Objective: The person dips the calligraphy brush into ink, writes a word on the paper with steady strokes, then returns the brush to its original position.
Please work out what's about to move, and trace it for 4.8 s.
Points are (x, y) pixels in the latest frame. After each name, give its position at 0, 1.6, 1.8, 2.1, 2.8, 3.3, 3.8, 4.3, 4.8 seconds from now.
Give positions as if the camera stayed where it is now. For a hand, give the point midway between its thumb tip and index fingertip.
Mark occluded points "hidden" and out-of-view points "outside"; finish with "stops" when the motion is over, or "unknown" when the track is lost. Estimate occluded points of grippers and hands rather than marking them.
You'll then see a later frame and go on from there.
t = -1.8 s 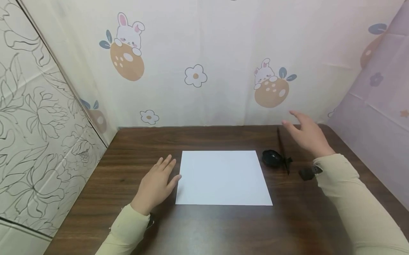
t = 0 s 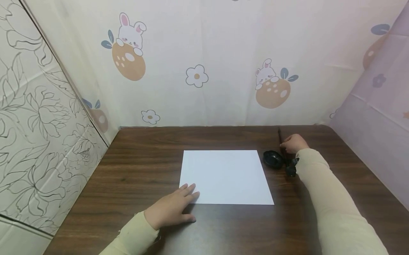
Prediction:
dark calligraphy brush: (283, 150) (291, 137) (292, 132) (293, 123) (302, 115) (294, 123) stops
right hand: (291, 146) (298, 126) (299, 119) (301, 113) (309, 112) (302, 122) (299, 125) (300, 124) (300, 122)

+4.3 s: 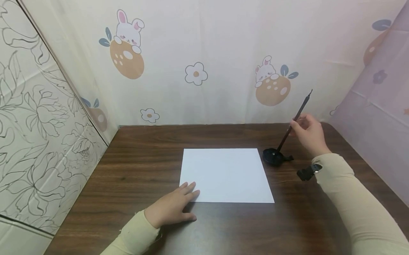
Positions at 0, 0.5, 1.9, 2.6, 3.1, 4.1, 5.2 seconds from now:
dark calligraphy brush: (294, 123) (294, 123) (281, 101) (243, 102) (219, 113) (204, 127) (196, 132)
right hand: (300, 121) (301, 119) (284, 99) (247, 103) (223, 112) (208, 126) (199, 133)

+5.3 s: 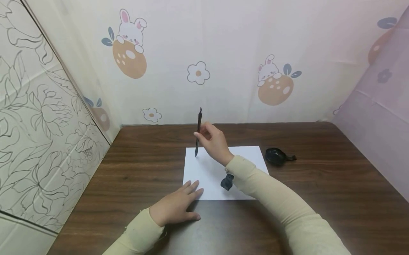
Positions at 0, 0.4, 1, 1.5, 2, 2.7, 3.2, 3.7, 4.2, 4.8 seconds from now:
dark calligraphy brush: (198, 132) (198, 134) (196, 137) (196, 140) (195, 142) (196, 141) (199, 131) (200, 127) (200, 131) (200, 134)
right hand: (201, 133) (201, 135) (199, 137) (199, 140) (198, 142) (200, 140) (202, 131) (203, 128) (203, 131) (203, 134)

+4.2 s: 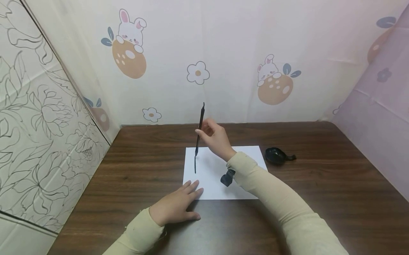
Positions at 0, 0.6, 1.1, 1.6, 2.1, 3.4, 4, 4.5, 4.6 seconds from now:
dark calligraphy brush: (200, 130) (200, 134) (202, 136) (203, 139) (205, 140) (205, 138) (206, 135) (207, 132) (207, 131)
right hand: (203, 130) (203, 134) (205, 137) (206, 139) (208, 140) (209, 138) (210, 135) (210, 131) (210, 131)

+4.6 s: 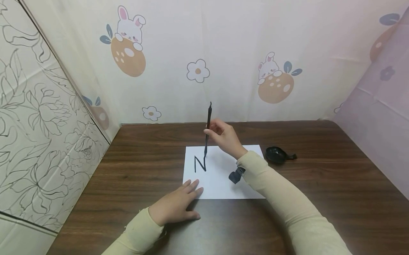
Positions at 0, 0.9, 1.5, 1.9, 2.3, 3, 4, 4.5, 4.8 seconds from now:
dark calligraphy brush: (208, 130) (213, 128) (210, 133) (211, 135) (213, 137) (214, 140) (217, 135) (217, 133) (217, 131)
right hand: (211, 130) (216, 128) (214, 134) (214, 136) (216, 138) (218, 142) (221, 137) (221, 134) (221, 132)

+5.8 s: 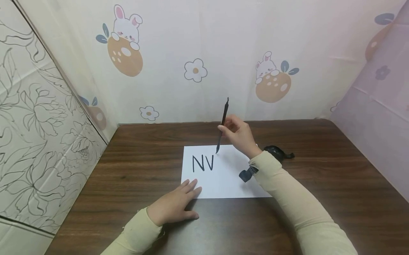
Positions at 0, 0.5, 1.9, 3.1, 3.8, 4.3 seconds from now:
dark calligraphy brush: (222, 126) (220, 129) (220, 139) (230, 128) stops
right hand: (225, 126) (223, 130) (223, 140) (233, 130) (232, 126) (230, 128)

